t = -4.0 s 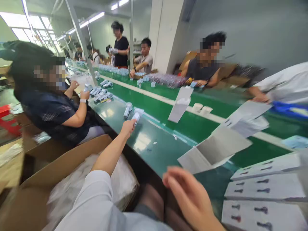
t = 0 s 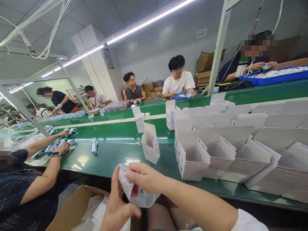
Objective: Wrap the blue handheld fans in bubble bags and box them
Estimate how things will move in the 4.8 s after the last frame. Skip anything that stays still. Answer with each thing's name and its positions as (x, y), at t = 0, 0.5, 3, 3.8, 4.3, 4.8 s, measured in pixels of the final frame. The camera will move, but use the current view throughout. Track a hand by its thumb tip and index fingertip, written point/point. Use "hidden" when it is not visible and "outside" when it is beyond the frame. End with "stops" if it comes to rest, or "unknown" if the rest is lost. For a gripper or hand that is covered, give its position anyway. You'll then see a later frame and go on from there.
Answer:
light blue handheld fan: (137, 191) (124, 150) hidden hidden hidden hidden
light blue handheld fan: (94, 146) hidden (98, 153) (139, 207) outside (127, 211)
clear bubble bag: (136, 187) (119, 148) hidden hidden hidden hidden
white fan box: (151, 145) (148, 151) (157, 121) stops
left hand: (132, 194)/(118, 169) (107, 139)/(107, 139) (99, 156)/(101, 161) (125, 230)/outside (112, 226)/(110, 225) (95, 223)/(94, 223)
right hand: (126, 178)/(131, 184) (146, 152)/(146, 136) (140, 203)/(137, 205) (135, 204)/(133, 197) outside/(120, 224) (118, 212)/(118, 200)

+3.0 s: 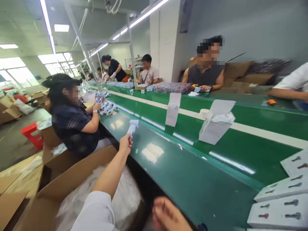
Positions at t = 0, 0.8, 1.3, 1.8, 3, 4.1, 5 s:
light blue handheld fan: (132, 128) (150, 210) (134, 224) (137, 197) (138, 216) outside (214, 209)
clear bubble bag: hidden (121, 194) (112, 189) (116, 192) (128, 175) (168, 208) (195, 192)
left hand: (132, 131)/(132, 136) (132, 199)/(133, 203) (123, 196)/(122, 193) (112, 181)/(112, 179) (121, 194)/(125, 191) (157, 208)/(155, 196) (178, 147)/(180, 145)
right hand: (155, 204)/(151, 200) (150, 204)/(150, 192) (134, 223)/(130, 202) (131, 191)/(135, 178) (135, 202)/(141, 197) (183, 218)/(187, 223) outside

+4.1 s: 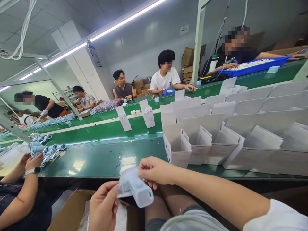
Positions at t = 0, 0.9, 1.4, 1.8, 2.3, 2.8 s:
light blue handheld fan: (135, 187) (137, 157) (131, 141) (133, 145) (135, 150) hidden
clear bubble bag: (130, 181) (135, 158) (128, 140) (132, 142) (136, 145) (147, 142)
white fan box: (177, 148) (177, 146) (151, 164) (150, 162) (147, 166) (147, 164)
left hand: (122, 185)/(122, 184) (115, 141)/(118, 140) (110, 133)/(110, 131) unknown
right hand: (139, 178)/(141, 178) (192, 153)/(184, 152) (150, 161)/(146, 157) (152, 163)/(145, 151) (150, 163)/(147, 150) (147, 163)/(142, 145)

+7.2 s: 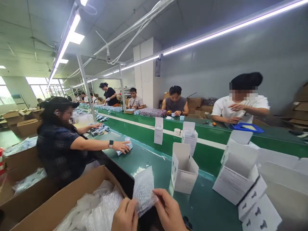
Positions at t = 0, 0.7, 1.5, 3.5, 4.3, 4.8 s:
light blue handheld fan: (128, 146) (130, 148) (156, 179) outside (174, 167) (167, 142)
clear bubble bag: (144, 190) (141, 180) (145, 172) (167, 226) (169, 164) (166, 142)
right hand: (155, 197)/(151, 195) (155, 175)/(155, 175) (154, 174)/(152, 174) unknown

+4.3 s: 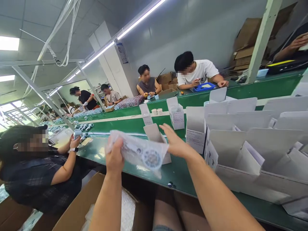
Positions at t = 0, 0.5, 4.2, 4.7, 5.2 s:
light blue handheld fan: (141, 154) (135, 132) hidden hidden hidden
clear bubble bag: (138, 152) (135, 131) hidden hidden hidden
white fan box: (159, 144) (159, 152) hidden hidden hidden
left hand: (122, 139)/(122, 137) (122, 130)/(121, 128) unknown
right hand: (158, 146)/(158, 128) (156, 152)/(152, 139) unknown

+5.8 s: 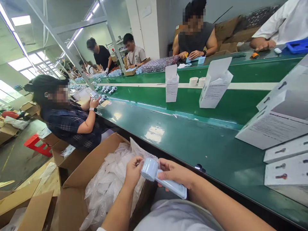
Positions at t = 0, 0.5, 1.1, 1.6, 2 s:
light blue handheld fan: (161, 177) (168, 177) (168, 181) (186, 134) (215, 134)
clear bubble bag: (141, 156) (141, 152) (149, 153) (186, 131) (215, 133)
left hand: (145, 163)/(145, 163) (144, 172)/(148, 168) (155, 163)/(154, 161) (187, 121)/(178, 124) (206, 125)/(191, 105)
right hand: (158, 177)/(154, 169) (163, 172)/(162, 166) (162, 166)/(167, 173) (204, 131)/(212, 132) (212, 109)/(223, 112)

